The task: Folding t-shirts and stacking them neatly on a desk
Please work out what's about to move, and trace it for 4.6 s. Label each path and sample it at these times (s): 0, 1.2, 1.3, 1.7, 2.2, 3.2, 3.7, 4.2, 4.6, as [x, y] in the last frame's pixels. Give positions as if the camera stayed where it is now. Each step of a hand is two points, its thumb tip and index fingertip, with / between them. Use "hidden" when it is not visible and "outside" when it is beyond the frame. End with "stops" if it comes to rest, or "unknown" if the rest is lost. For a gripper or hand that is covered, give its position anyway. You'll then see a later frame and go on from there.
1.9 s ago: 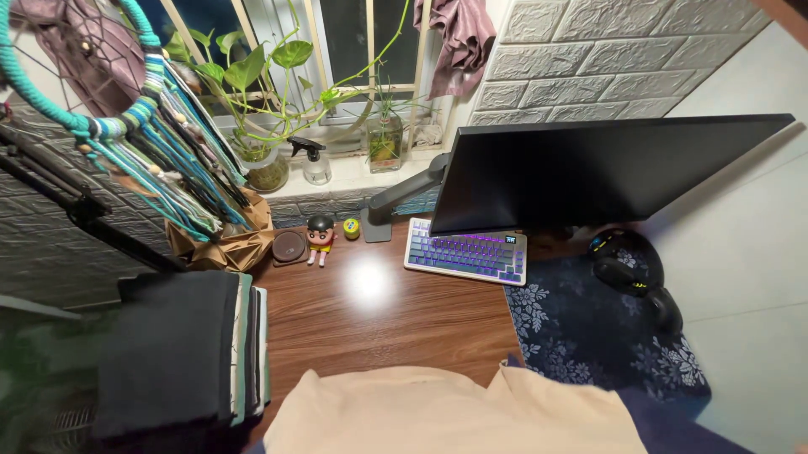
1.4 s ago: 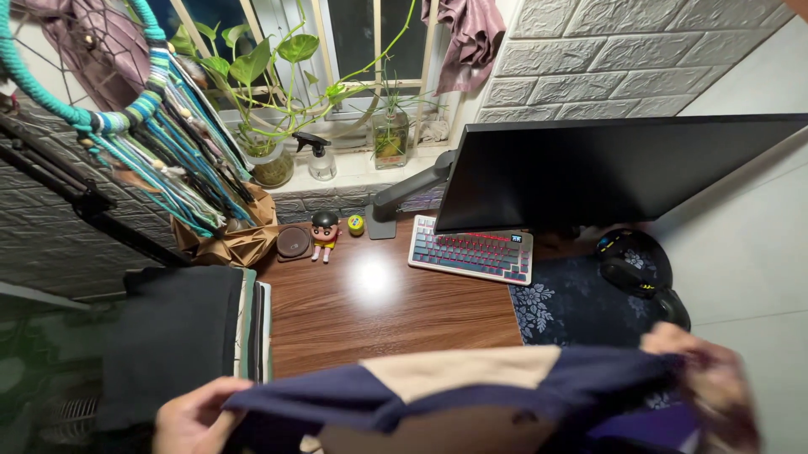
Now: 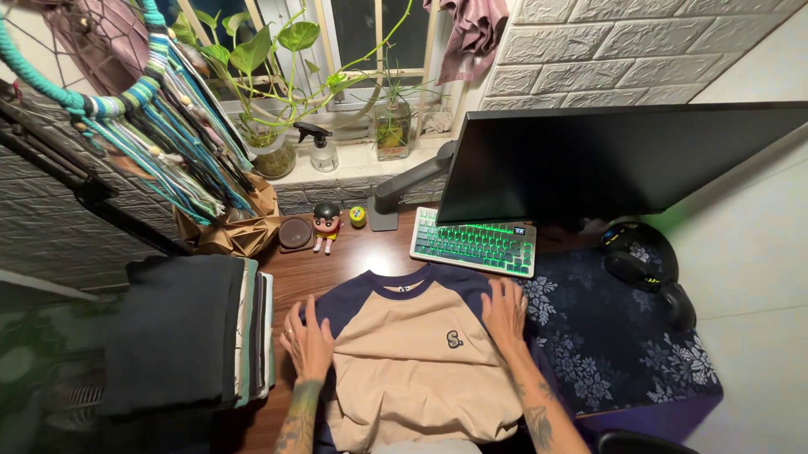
beige and navy long-sleeve shirt: [417, 359] [421, 363] [421, 364] [423, 364] [419, 368] [422, 365] [429, 338] [439, 324] [442, 304]
left hand: [326, 321]/[312, 298] [353, 389]/[348, 395] [353, 387]/[353, 389] [341, 380]/[356, 367] [301, 379]/[301, 386] [303, 357]/[326, 357] [276, 334]/[296, 323] [266, 327]/[282, 321] [260, 301]/[266, 293]
right hand: [483, 297]/[490, 283] [500, 353]/[521, 356] [503, 354]/[522, 356] [517, 348]/[520, 358] [523, 352]/[523, 367] [540, 340]/[523, 345] [585, 301]/[573, 302] [624, 277]/[612, 273] [633, 256]/[632, 273]

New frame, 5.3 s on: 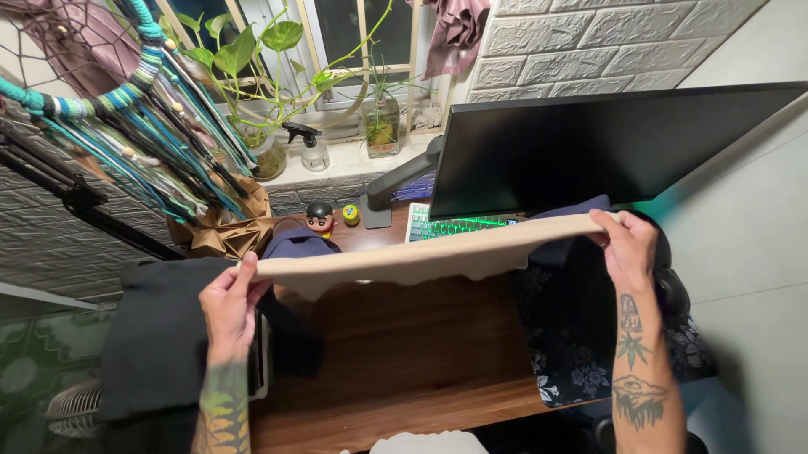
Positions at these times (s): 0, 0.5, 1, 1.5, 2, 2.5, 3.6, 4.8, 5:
beige and navy long-sleeve shirt: [427, 261] [423, 323] [421, 358] [424, 357] [428, 339] [419, 301] [427, 375] stops
left hand: [252, 257]/[257, 269] [293, 341]/[265, 373] [310, 415]/[298, 441] [304, 407]/[303, 420] [259, 362]/[257, 374] [233, 312]/[226, 326] unknown
right hand: [592, 212]/[607, 229] [557, 306]/[577, 320] [551, 378]/[557, 388] [555, 364]/[556, 369] [600, 308]/[606, 312] [591, 255]/[609, 271] [565, 398]/[569, 408] [508, 302]/[504, 294] [517, 299]/[508, 293]

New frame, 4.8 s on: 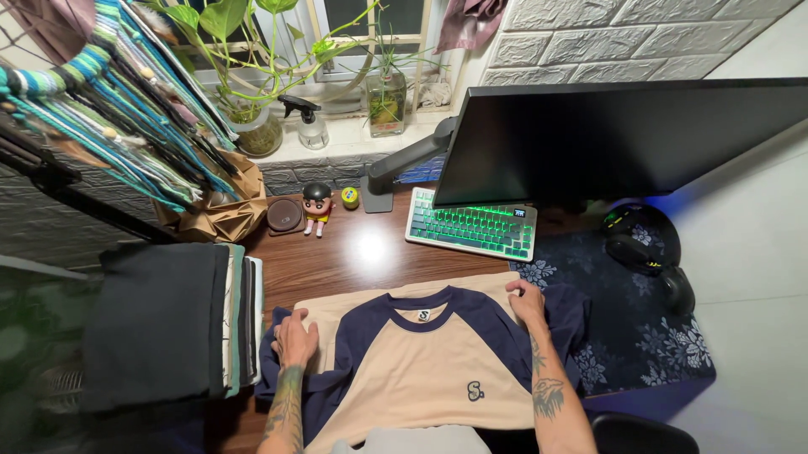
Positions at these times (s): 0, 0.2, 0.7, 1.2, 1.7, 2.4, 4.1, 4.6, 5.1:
left hand: [314, 322]/[307, 311] [308, 319]/[308, 309] [299, 318]/[297, 300] [311, 318]/[296, 299] [324, 316]/[315, 291] [359, 324]/[359, 306] [413, 362]/[416, 350] [407, 383]/[414, 366] [412, 401]/[428, 375]
right hand: [510, 293]/[506, 284] [519, 290]/[511, 284] [520, 286]/[515, 276] [508, 283]/[507, 269] [588, 302]/[585, 294] [500, 309]/[508, 307] unknown

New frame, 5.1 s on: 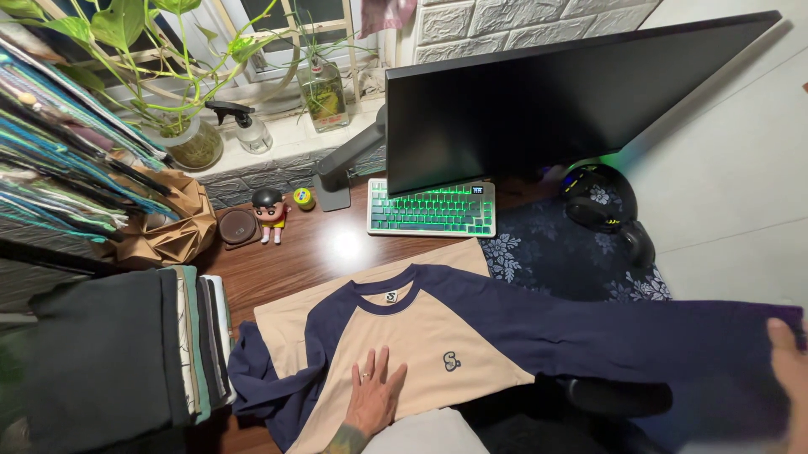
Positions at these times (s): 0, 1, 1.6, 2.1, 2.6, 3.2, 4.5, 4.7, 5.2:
left hand: [392, 394]/[404, 366] [383, 351]/[410, 373] [398, 368]/[393, 386] [356, 391]/[339, 416] [311, 401]/[312, 418] [310, 408]/[304, 428] [311, 400]/[311, 398] [268, 380]/[269, 373] [254, 344]/[246, 319]
right hand: [774, 314]/[787, 316] [404, 368]/[416, 370] [460, 325]/[434, 307] [510, 300]/[494, 288] [502, 291]/[494, 288] [499, 287]/[503, 283] [501, 296]/[515, 291] stops

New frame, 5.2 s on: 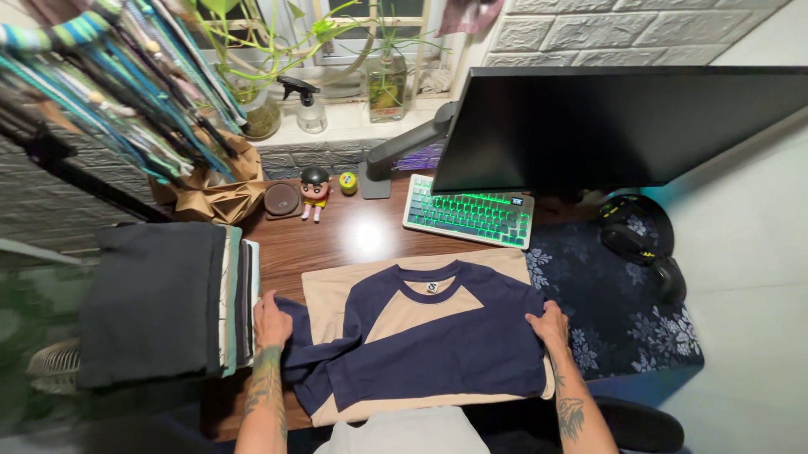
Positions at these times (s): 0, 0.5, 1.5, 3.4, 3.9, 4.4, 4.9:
left hand: [279, 314]/[275, 289] [292, 324]/[291, 318] [194, 410]/[212, 395] outside unknown
right hand: [528, 313]/[543, 304] [527, 312]/[542, 304] [388, 300]/[381, 278] [334, 307]/[348, 289] [336, 378]/[345, 437] [386, 423]/[391, 413] outside

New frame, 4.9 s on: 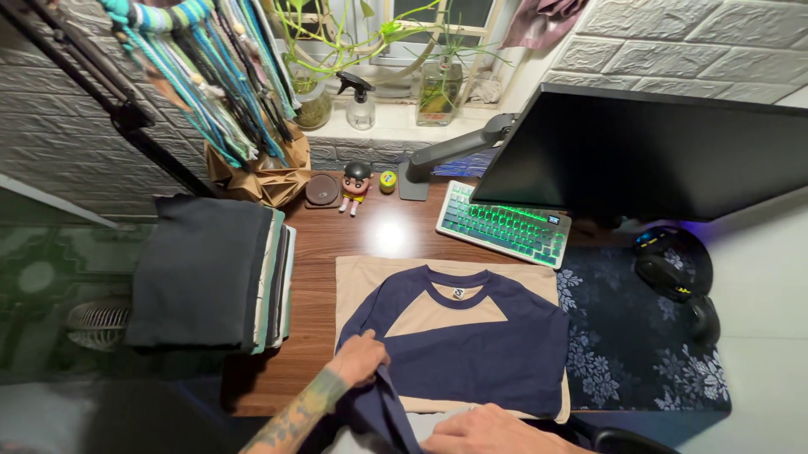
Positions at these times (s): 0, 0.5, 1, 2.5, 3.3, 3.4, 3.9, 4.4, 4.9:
beige and navy long-sleeve shirt: [451, 343] [453, 342] [449, 342] [446, 344] [438, 343] stops
left hand: [372, 362]/[381, 371] [349, 323]/[347, 322] [367, 319]/[363, 317] [340, 297]/[331, 290] [318, 295]/[322, 294] [332, 292]/[320, 295] [347, 345]/[324, 325] [312, 395]/[313, 378] [354, 366]/[363, 356]
right hand: outside [549, 392]/[533, 383] [541, 368]/[536, 362] [543, 361]/[549, 366] [532, 358]/[561, 345] [532, 358]/[560, 347] [533, 355]/[541, 348] stops

